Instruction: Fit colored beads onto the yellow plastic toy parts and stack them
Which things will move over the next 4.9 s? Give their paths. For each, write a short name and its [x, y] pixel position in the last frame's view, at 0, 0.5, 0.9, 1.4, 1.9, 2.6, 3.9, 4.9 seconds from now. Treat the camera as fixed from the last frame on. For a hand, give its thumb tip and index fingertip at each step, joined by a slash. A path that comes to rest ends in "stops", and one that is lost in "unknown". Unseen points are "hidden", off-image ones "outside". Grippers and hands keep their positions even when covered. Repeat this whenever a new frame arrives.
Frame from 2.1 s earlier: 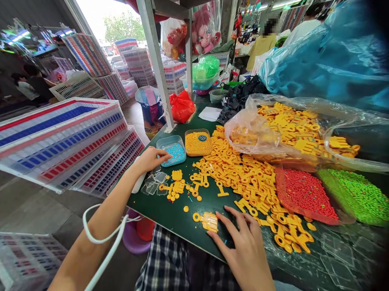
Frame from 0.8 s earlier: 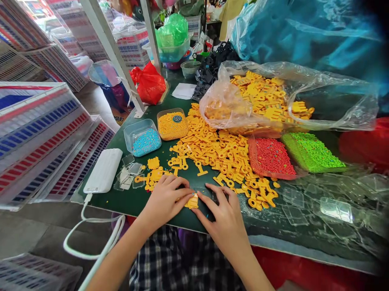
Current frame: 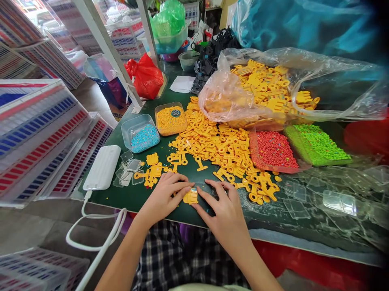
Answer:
left hand: [189, 187]/[195, 186] [193, 190]/[198, 190] [172, 148]/[178, 147] [179, 125]/[177, 127] [181, 122]/[177, 122] [189, 186]/[190, 188] [195, 196]/[194, 198] [201, 192]/[192, 195]

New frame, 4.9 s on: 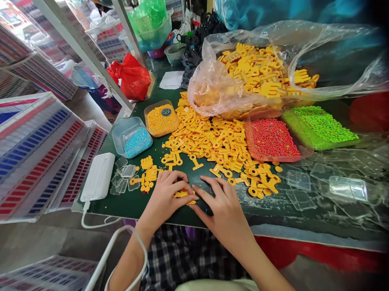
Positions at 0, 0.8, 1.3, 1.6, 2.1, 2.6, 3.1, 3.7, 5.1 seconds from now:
left hand: [197, 193]/[189, 197] [185, 192]/[183, 197] [182, 194]/[183, 199] [170, 205]/[176, 206] [154, 119]/[155, 124] [248, 124]/[240, 129] [280, 153]/[290, 155] [299, 141]/[284, 141] [187, 200]/[190, 199]

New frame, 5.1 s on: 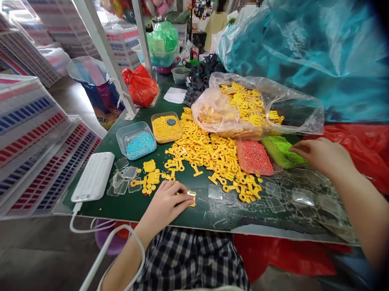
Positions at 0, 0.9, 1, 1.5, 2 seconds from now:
left hand: [193, 200]/[193, 201] [209, 231]/[208, 223] [211, 231]/[208, 228] [184, 191]/[187, 190] [187, 195]/[192, 194]

